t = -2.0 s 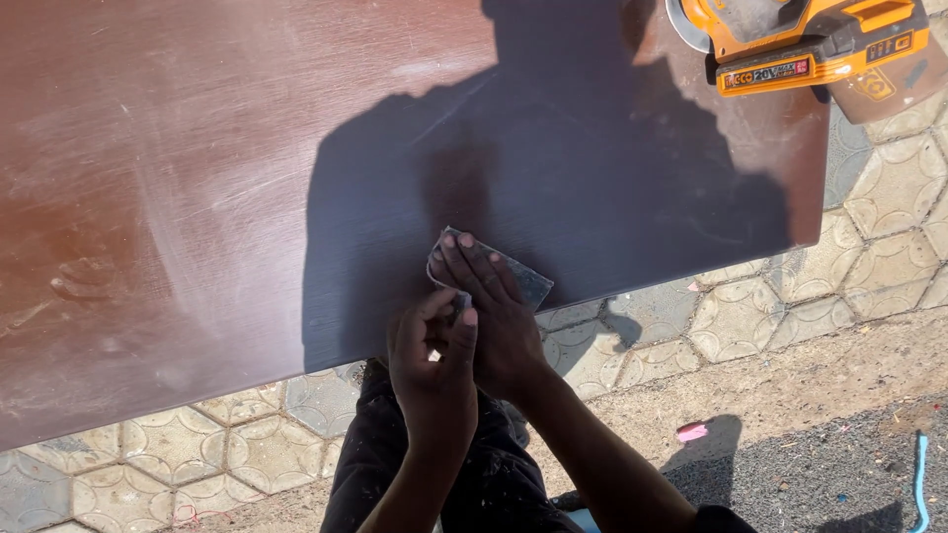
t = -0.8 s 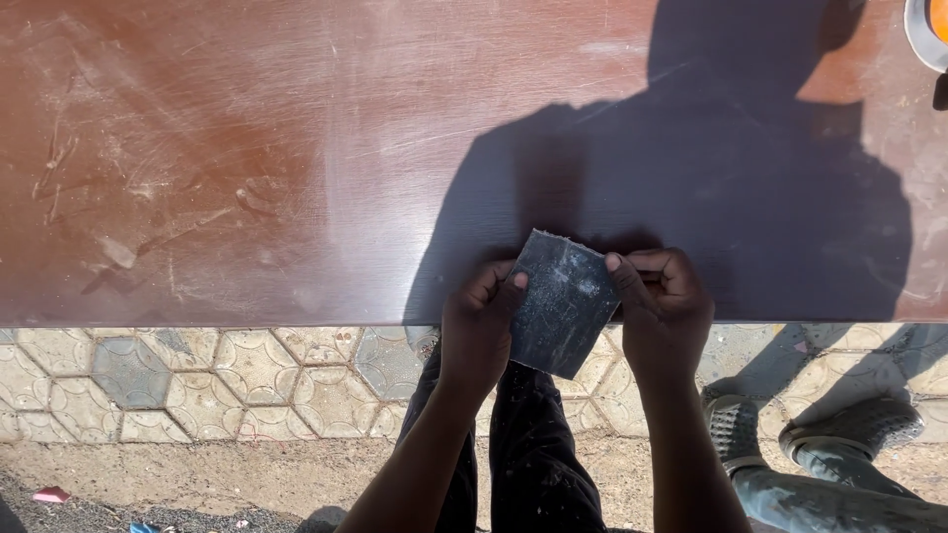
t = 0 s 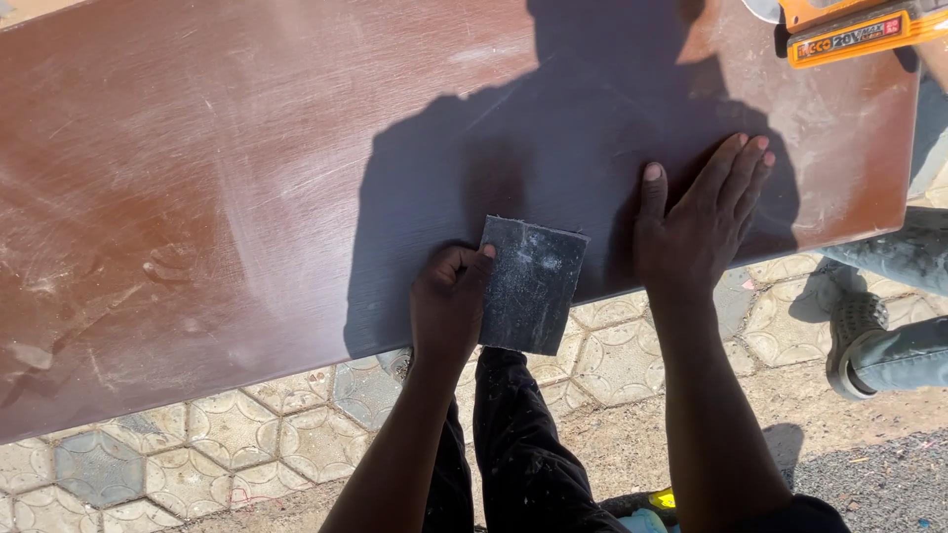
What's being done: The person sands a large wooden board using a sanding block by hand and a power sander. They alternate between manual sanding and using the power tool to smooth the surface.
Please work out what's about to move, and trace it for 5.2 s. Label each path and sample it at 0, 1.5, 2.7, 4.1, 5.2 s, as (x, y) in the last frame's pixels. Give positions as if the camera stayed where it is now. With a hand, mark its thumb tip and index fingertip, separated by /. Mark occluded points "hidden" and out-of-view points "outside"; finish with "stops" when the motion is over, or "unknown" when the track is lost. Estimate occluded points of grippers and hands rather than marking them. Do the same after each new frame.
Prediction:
folded gray sandpaper: (530, 286) (633, 220) (599, 234) (185, 382) (133, 351)
left hand: (489, 249)/(490, 279) (606, 203)/(590, 244) (525, 257)/(535, 286) (149, 401)/(191, 394) (155, 384)/(126, 344)
right hand: (657, 164)/(742, 136) (734, 189)/(794, 150) (525, 277)/(550, 212) (156, 389)/(180, 354) (236, 272)/(242, 262)

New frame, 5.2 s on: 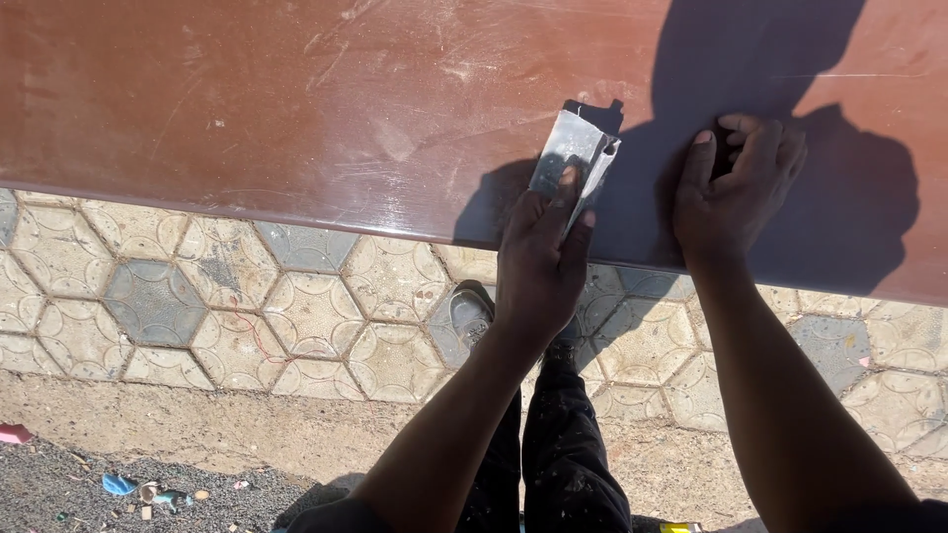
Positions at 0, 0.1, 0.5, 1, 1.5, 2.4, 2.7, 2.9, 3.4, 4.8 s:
folded gray sandpaper: (572, 178) (616, 199) (587, 212) (576, 224) (484, 209) (463, 193) (385, 190) (531, 216) (345, 183) (535, 137)
left hand: (578, 221)/(562, 168) (602, 212)/(587, 206) (662, 230)/(651, 174) (648, 198)/(644, 148) (529, 182)/(415, 166) (473, 229)/(454, 167) (443, 230)/(425, 166) (586, 242)/(588, 194) (422, 159)/(369, 121) (594, 188)/(606, 108)

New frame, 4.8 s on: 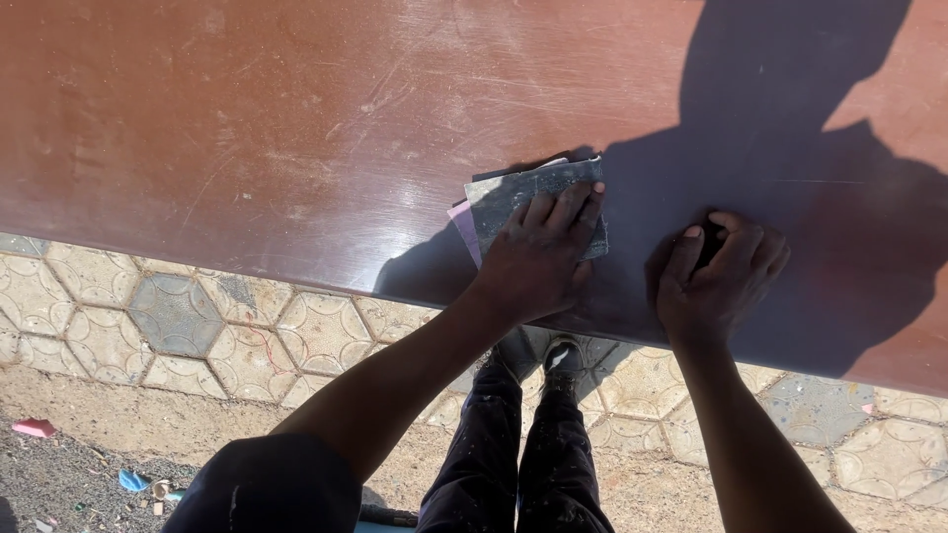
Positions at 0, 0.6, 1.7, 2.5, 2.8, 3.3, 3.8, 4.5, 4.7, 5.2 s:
folded gray sandpaper: (533, 213) (422, 94) outside (654, 59) (601, 98) outside (714, 23) (357, 36) (427, 39) (401, 59)
left hand: (587, 262)/(600, 194) (478, 122)/(464, 60) outside (696, 100)/(707, 30) (599, 3)/(615, 19) (557, 151)/(557, 84) outside outside outside outside
right hand: (700, 232)/(713, 228) (702, 226)/(714, 221) (694, 243)/(713, 230) (694, 220)/(712, 211) (655, 124)/(641, 96) (807, 9)/outside (616, 31)/outside (311, 39)/outside (362, 32)/outside (340, 35)/(406, 14)

